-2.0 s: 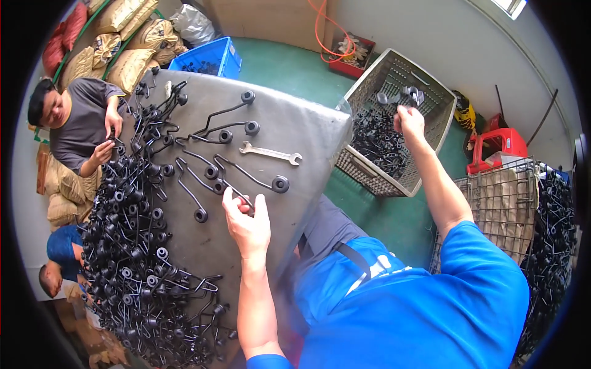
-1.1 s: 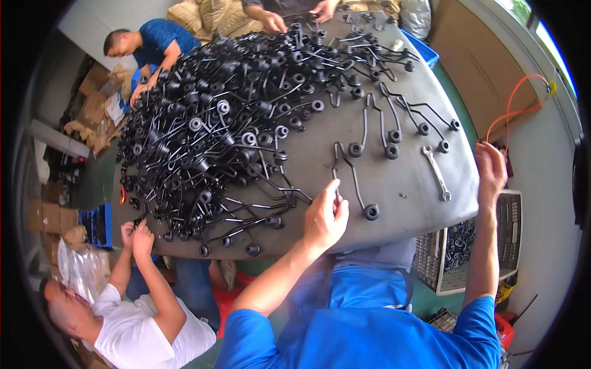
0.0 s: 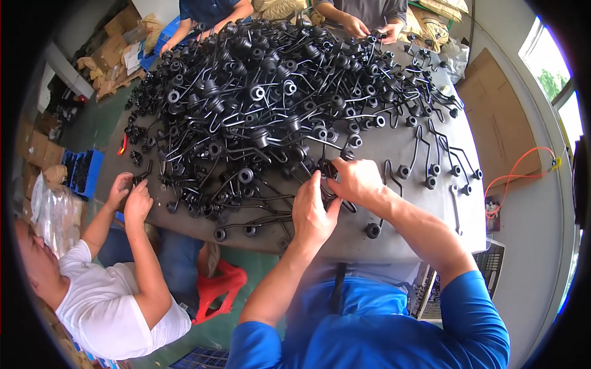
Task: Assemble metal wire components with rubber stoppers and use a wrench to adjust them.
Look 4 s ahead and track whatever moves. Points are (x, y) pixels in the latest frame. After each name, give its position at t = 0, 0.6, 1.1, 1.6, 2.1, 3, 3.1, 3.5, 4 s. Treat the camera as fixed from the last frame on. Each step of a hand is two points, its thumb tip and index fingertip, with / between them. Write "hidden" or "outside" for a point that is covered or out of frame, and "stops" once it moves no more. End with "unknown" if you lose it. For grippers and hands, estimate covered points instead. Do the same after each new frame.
small black clamp with bolt: (327, 170) (326, 171) (340, 166) (333, 157) (339, 172) (398, 195) (398, 197) (418, 204) (412, 204)
left hand: (338, 199)/(319, 170) (325, 196)/(318, 174) (287, 152)/(283, 131) (287, 149)/(283, 134) (290, 165)/(293, 151) (388, 189)/(388, 180) (397, 195)/(397, 184) (420, 200)/(417, 188) (415, 197)/(410, 186)
right hand: (332, 180)/(339, 170) (332, 173)/(333, 160) (335, 176)/(343, 156) (324, 168)/(337, 138) (345, 184)/(344, 172) (397, 203)/(401, 184) (417, 200)/(413, 192) (429, 206)/(426, 207) (423, 202)/(418, 203)

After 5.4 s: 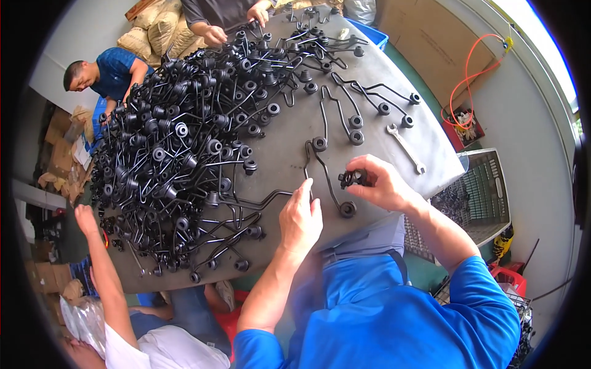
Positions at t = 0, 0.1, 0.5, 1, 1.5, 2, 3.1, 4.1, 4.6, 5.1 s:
black bent wire with rubber stoppers: (321, 180) (324, 182) (326, 190) (327, 188) (330, 189) (328, 189) (327, 188) (326, 188) (329, 190) (331, 195)
small black clamp with bolt: (353, 178) (349, 178) (332, 178) (319, 188) (328, 183) (324, 184) (327, 180) (324, 182) (324, 181) (319, 189)
left hand: (316, 199)/(308, 177) (320, 204)/(310, 181) (326, 185)/(319, 171) (315, 197)/(311, 183) (318, 180)/(312, 166) (320, 183)/(311, 168) (320, 181)/(313, 166) (324, 177)/(314, 166) (333, 182)/(317, 166) (306, 170)/(320, 169)
right hand: (353, 191)/(350, 168) (347, 193)/(345, 169) (326, 189)/(324, 169) (324, 198)/(319, 181) (357, 151)/(353, 136) (363, 170)/(361, 158) (341, 179)/(337, 169) (369, 174)/(368, 162) (347, 181)/(340, 169) (334, 195)/(328, 180)

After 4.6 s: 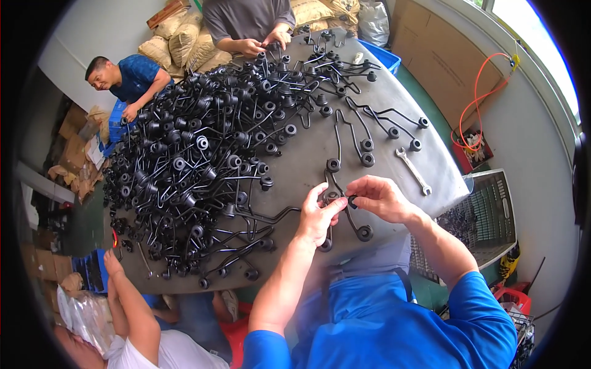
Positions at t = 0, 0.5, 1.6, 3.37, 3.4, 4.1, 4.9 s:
black bent wire with rubber stoppers: (339, 208) (340, 213) (340, 210) (327, 191) (327, 190) (309, 193) (307, 191)
small black clamp with bolt: (334, 199) (329, 206) (332, 207) (328, 204) (329, 203) (310, 195) (312, 188)
silver open-end wrench: (413, 172) (413, 172) (413, 172) (413, 172) (413, 172) (409, 169) (348, 201)
left hand: (343, 201)/(328, 185) (318, 189)/(331, 188) (320, 189)/(330, 189) (317, 188)/(321, 183) (316, 189)/(321, 183) (296, 185)/(288, 173) (308, 187)/(302, 177)
right hand: (355, 200)/(350, 189) (343, 213)/(338, 198) (351, 205)/(346, 199) (342, 200)/(345, 210) (342, 202)/(345, 211) (410, 183)/(414, 173) (358, 217)/(357, 208)

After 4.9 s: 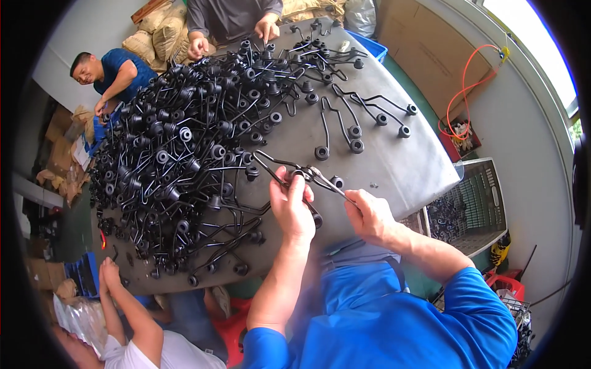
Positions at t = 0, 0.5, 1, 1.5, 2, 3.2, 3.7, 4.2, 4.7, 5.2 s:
black bent wire with rubber stoppers: (294, 180) (390, 231) (328, 172) (472, 177) hidden hidden hidden hidden hidden hidden
small black clamp with bolt: (299, 177) (378, 253) (336, 189) (482, 177) hidden hidden hidden hidden hidden hidden
silver open-end wrench: (336, 189) (362, 174) (385, 160) stops
black bent wire with rubber stoppers: (247, 208) (247, 208) (247, 208) (247, 208) (247, 208) (247, 208) (298, 180) (303, 186) (291, 187) (291, 187)
tangled black wires with rubber stoppers: hidden hidden hidden hidden hidden (230, 179) (203, 192) (208, 163) (252, 174) (252, 174)
left hand: (295, 176)/(288, 166) (384, 268)/(392, 236) (348, 190)/(337, 173) (433, 206)/(399, 102) (380, 108)/(324, 26) (244, 219)/(232, 210) (176, 203)/(174, 192) (161, 128)/(164, 132) (217, 215)/(205, 204) (214, 208)/(202, 204)
right hand: (347, 206)/(346, 196) (362, 187)/(363, 201) (393, 169)/(398, 150) (467, 182)/(463, 184) (451, 247)/(453, 250) (290, 206)/(279, 185) (334, 171)/(327, 165) (294, 151)/(296, 146) (345, 186)/(339, 175) (340, 201)/(334, 194)

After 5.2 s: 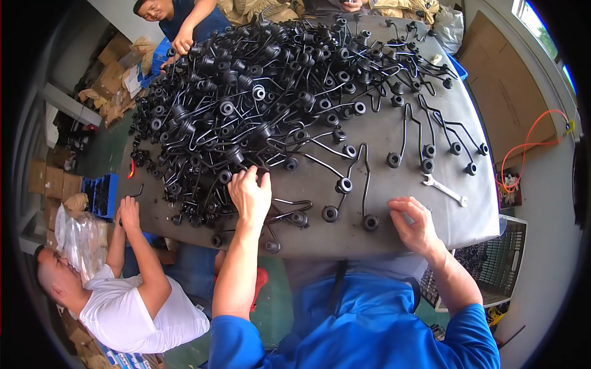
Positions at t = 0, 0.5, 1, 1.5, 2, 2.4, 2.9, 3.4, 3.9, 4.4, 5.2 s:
small black clamp with bolt: (258, 173) (297, 183) (398, 191) (402, 188) (401, 189) (397, 190) (398, 193) (399, 193) (402, 195) (403, 198) (398, 192)
left hand: (265, 175)/(254, 167) (302, 185)/(294, 190) (403, 207)/(403, 201) (401, 204)/(395, 191) (408, 200)/(404, 179) (396, 188)/(389, 183) (396, 185)/(388, 185) (395, 185)/(387, 187) (395, 183)/(391, 190) (398, 187)/(390, 192) (390, 181)/(388, 186)
right hand: (395, 214)/(393, 205) (393, 226)/(394, 211) (407, 210)/(408, 192) (405, 188)/(406, 177) (414, 181)/(410, 178) (410, 191)/(406, 196) (409, 200)/(409, 198) (412, 191)/(411, 196) (410, 204)/(415, 198) (414, 199)/(413, 199) (410, 195)/(409, 192)

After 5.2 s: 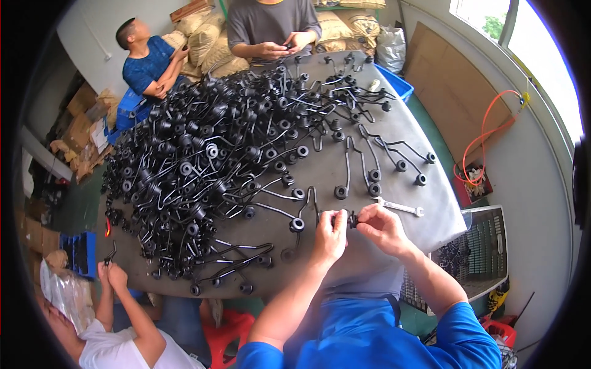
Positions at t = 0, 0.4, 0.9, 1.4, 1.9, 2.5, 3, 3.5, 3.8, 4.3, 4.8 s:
black bent wire with rubber stoppers: (307, 221) (307, 221) (307, 221) (307, 221) (307, 221) (307, 221) (321, 223) (332, 236) stops
small black clamp with bolt: (351, 220) (347, 222) (346, 220) (342, 217) (351, 217) (348, 234) (347, 226) (342, 232) (335, 233) (332, 232) (329, 227)
left hand: (342, 212)/(342, 216) (342, 212)/(340, 216) (342, 212)/(338, 215) (348, 216)/(335, 209) (355, 217)/(342, 204) (353, 233)/(338, 214) (317, 244)/(312, 232) (331, 227)/(329, 220) (319, 224)/(321, 227) (322, 225)/(322, 214) (325, 228)/(318, 212)
right hand: (362, 220)/(361, 217) (361, 221)/(358, 218) (360, 216)/(356, 213) (362, 207)/(354, 209) (356, 224)/(354, 211) (350, 244)/(347, 223) (343, 237)/(345, 218) (334, 246)/(335, 225) (333, 245)/(331, 226) (330, 244)/(330, 223) (387, 208)/(389, 200)

